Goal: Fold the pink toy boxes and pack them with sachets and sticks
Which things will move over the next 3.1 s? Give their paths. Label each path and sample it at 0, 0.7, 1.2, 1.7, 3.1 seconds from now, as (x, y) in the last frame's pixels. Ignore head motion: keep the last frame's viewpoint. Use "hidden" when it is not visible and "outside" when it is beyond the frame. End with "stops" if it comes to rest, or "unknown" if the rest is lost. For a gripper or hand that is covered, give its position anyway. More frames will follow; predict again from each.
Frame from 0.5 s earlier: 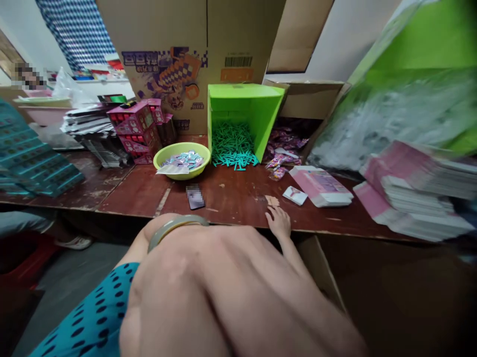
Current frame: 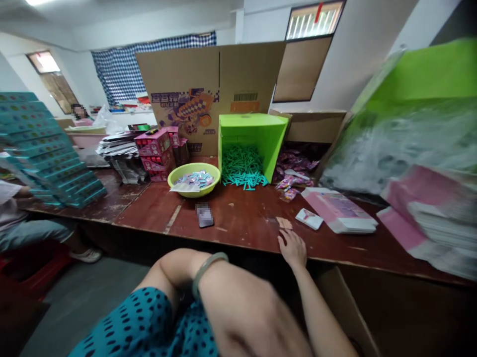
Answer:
smartphone in a purple case: (204, 214) (205, 210) (221, 210) (223, 206) (174, 210)

